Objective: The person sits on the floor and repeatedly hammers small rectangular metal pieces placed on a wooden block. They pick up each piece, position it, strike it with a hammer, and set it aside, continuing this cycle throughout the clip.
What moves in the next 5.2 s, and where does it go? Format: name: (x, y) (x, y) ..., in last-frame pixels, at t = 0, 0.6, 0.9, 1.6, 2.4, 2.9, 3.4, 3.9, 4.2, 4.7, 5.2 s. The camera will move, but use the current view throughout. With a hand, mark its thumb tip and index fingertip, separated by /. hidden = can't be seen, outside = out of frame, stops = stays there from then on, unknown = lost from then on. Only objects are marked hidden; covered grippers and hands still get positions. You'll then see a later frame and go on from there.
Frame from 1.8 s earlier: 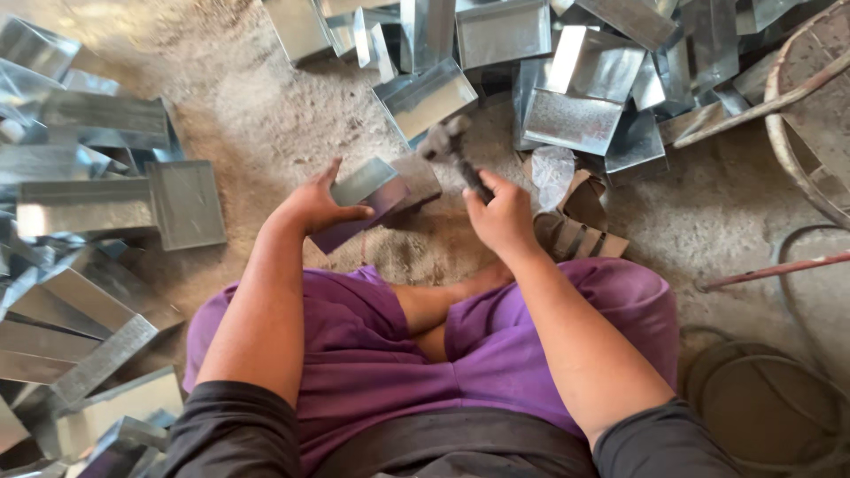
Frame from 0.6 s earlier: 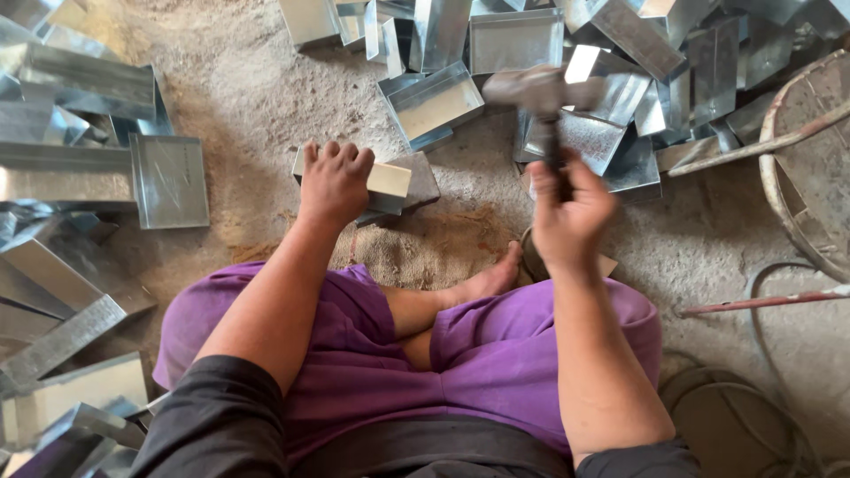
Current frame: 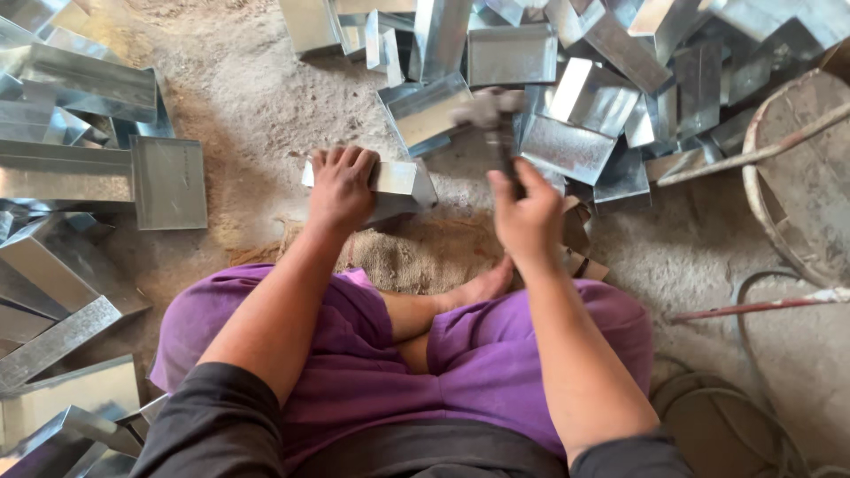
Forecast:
ball-peen hammer: (499, 139) (432, 120) (474, 133) (452, 171) (440, 200) (734, 267) (482, 164) (437, 202) (481, 169) (499, 179) (462, 185)
rectangular sheet-metal tray: (365, 183) (422, 179) (420, 181) (368, 185) (363, 184) (360, 209) (362, 202) (360, 187) (371, 181) (377, 189) (373, 189)
left hand: (371, 167)/(374, 164) (387, 176)/(383, 166) (379, 175)/(380, 160) (362, 177)/(373, 168) (375, 230)/(365, 148) (369, 198)/(336, 173) (374, 232)/(342, 161) (377, 232)/(354, 150) (395, 192)/(355, 147) (408, 226)/(368, 153) (387, 234)/(370, 155)
right hand: (494, 176)/(500, 165) (458, 167)/(458, 155) (474, 179)/(481, 152) (458, 196)/(465, 184) (455, 220)/(462, 213) (640, 252)/(658, 220) (481, 192)/(485, 194) (444, 214)/(454, 206) (480, 196)/(482, 197) (491, 197)/(490, 203) (469, 212)/(475, 198)

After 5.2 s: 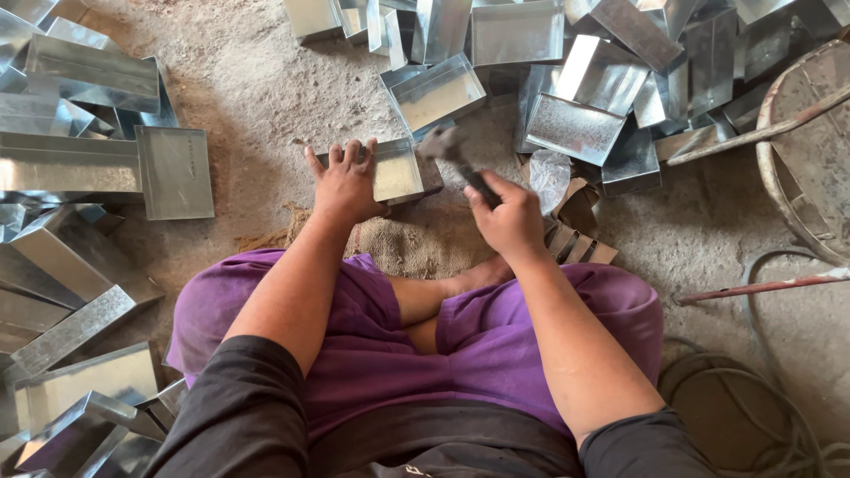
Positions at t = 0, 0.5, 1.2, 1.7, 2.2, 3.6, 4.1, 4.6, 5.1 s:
ball-peen hammer: (461, 163) (443, 153) (433, 204) (416, 231) (416, 232) (454, 204) (451, 212) (509, 135) (526, 120)
rectangular sheet-metal tray: (373, 173) (373, 177) (353, 195) (474, 173) outside stops
rectangular sheet-metal tray: hidden hidden hidden hidden hidden (178, 322) (151, 206) (378, 156) (378, 147)
left hand: (387, 216)/(370, 137) (386, 222)/(372, 142) (366, 244)/(346, 164) (478, 231)/(505, 132) (450, 137)/(453, 80) (213, 380)/(198, 350) (171, 244)/(115, 212) (338, 178)/(339, 168) (399, 180)/(360, 107)
right hand: (468, 190)/(474, 177) (450, 177)/(461, 166) (454, 228)/(455, 222) (432, 247)/(431, 238) (425, 247)/(429, 232) (454, 225)/(455, 198) (456, 228)/(461, 204) (512, 169)/(523, 150) (515, 147)/(524, 125)

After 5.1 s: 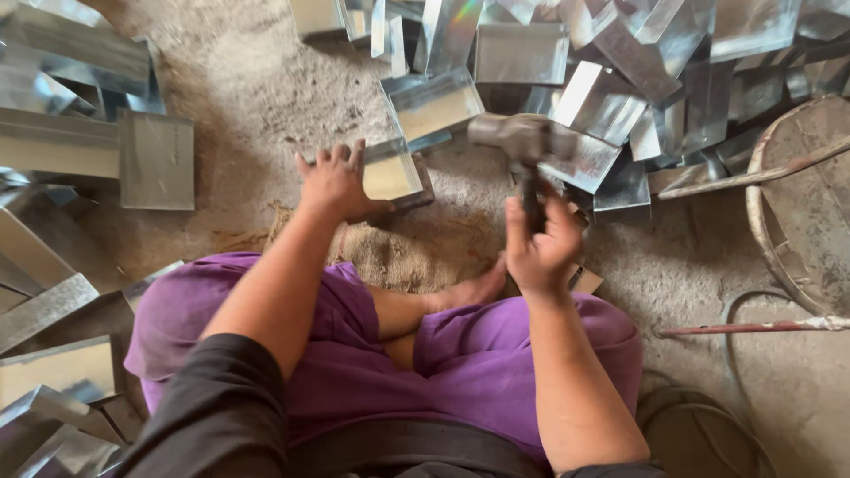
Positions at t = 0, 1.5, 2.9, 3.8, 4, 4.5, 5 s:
ball-peen hammer: (529, 173) (513, 169) (644, 164) (472, 168) (465, 166) (488, 161) (574, 143)
rectangular sheet-metal tray: (375, 174) (367, 182) (397, 150) (402, 142) (407, 138) (403, 140) (353, 193)
left hand: (394, 209)/(358, 132) (372, 182)/(340, 139) (414, 197)/(366, 120) (410, 195)/(364, 121) (411, 192)/(369, 117) (411, 193)/(367, 115) (361, 183)/(332, 149)
right hand: (516, 198)/(526, 178) (505, 192)/(511, 182) (593, 205)/(593, 197) (473, 198)/(482, 171) (472, 194)/(484, 166) (482, 194)/(490, 169) (535, 186)/(545, 168)

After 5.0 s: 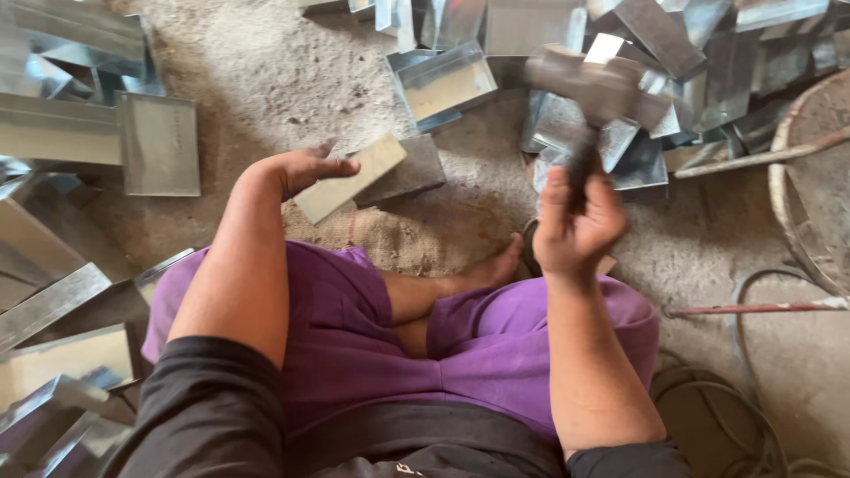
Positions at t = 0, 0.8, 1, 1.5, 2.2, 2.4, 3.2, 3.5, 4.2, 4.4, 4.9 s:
ball-peen hammer: (588, 133) (503, 147) (510, 148) (533, 129) (418, 117) (485, 104) (519, 142) (422, 190) (445, 180) (450, 183) (551, 108)
rectangular sheet-metal tray: (351, 179) (365, 180) (380, 173) (413, 144) (430, 148) (430, 154) (373, 135) (370, 129) (357, 147) (386, 166) (409, 165)
left hand: (360, 169)/(328, 133) (385, 189)/(353, 124) (366, 151)/(358, 147) (382, 152)/(377, 122) (398, 161)/(389, 125) (396, 160)/(390, 124) (343, 147)/(320, 122) (338, 140)/(336, 132) (384, 160)/(395, 160) (380, 133)/(384, 134) (389, 141)/(397, 130)
right hand: (547, 177)/(557, 159) (491, 175)/(491, 169) (499, 176)/(500, 166) (525, 181)/(537, 153) (456, 176)/(463, 136) (486, 174)/(488, 158) (506, 205)/(512, 194) (456, 224)/(459, 204) (463, 226)/(470, 212) (465, 226)/(473, 220) (521, 198)/(523, 180)

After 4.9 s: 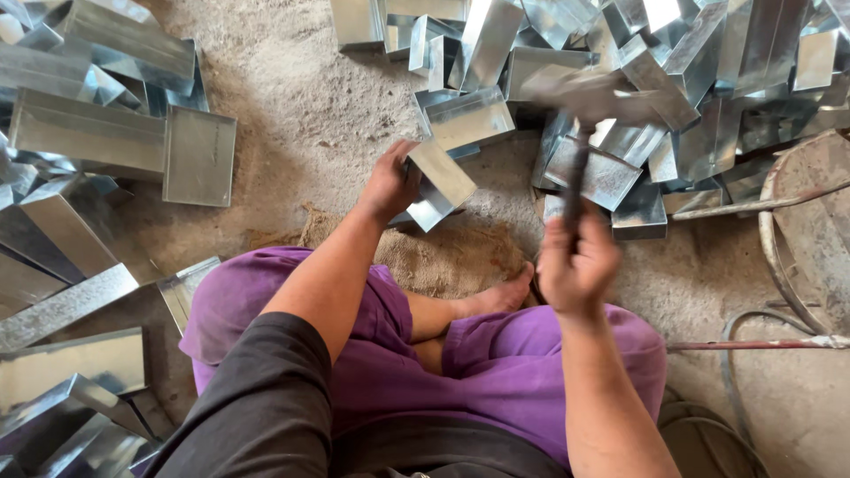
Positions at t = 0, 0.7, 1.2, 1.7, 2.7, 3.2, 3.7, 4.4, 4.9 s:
ball-peen hammer: (583, 139) (487, 126) (500, 114) (529, 168) (653, 124) (497, 148) (540, 156) (587, 189) (558, 181)
rectangular sheet-metal tray: (436, 185) (446, 184) (447, 182) (440, 185) (438, 186) (435, 185) (430, 185) (406, 177) (391, 184)
left hand: (418, 162)/(426, 152) (423, 163)/(426, 152) (419, 159)/(421, 152) (415, 164)/(416, 152) (410, 176)/(411, 158) (406, 175)/(407, 159) (402, 174)/(402, 154) (373, 178)/(351, 139) (387, 168)/(399, 157)
right hand: (550, 221)/(552, 204) (493, 187)/(504, 165) (499, 193)/(509, 166) (528, 223)/(528, 213) (572, 200)/(580, 161) (502, 213)/(508, 194) (526, 227)/(525, 207) (550, 214)/(552, 211) (542, 214)/(559, 193)

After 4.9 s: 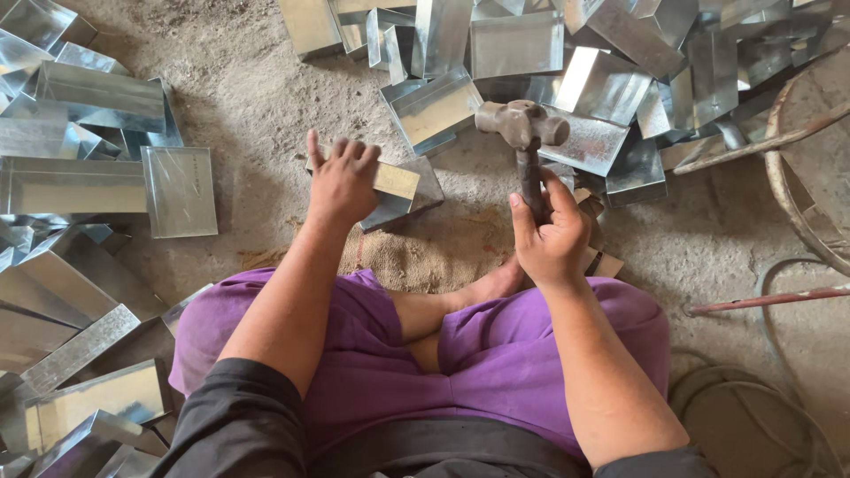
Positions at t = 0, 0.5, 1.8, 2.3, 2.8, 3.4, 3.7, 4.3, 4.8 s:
ball-peen hammer: (527, 159) (459, 182) (565, 148) (504, 157) (469, 113) (478, 156) (539, 170) (458, 186) (463, 181)
rectangular sheet-metal tray: (369, 186) (368, 173) (361, 174) (419, 169) (431, 172) (428, 178) (374, 194) (368, 194) (358, 196)
left hand: (363, 170)/(373, 158) (381, 166)/(386, 166) (375, 169)/(381, 162) (386, 162)/(388, 146) (400, 171)/(395, 150) (396, 176)/(397, 151) (386, 184)/(400, 174) (382, 184)/(395, 174) (388, 202)/(371, 171)
right hand: (515, 196)/(530, 171) (474, 201)/(480, 178) (519, 184)/(519, 180) (499, 192)/(511, 179) (459, 169)/(452, 163) (469, 200)/(474, 180) (526, 210)/(535, 189) (465, 215)/(469, 205) (465, 207)/(470, 201)

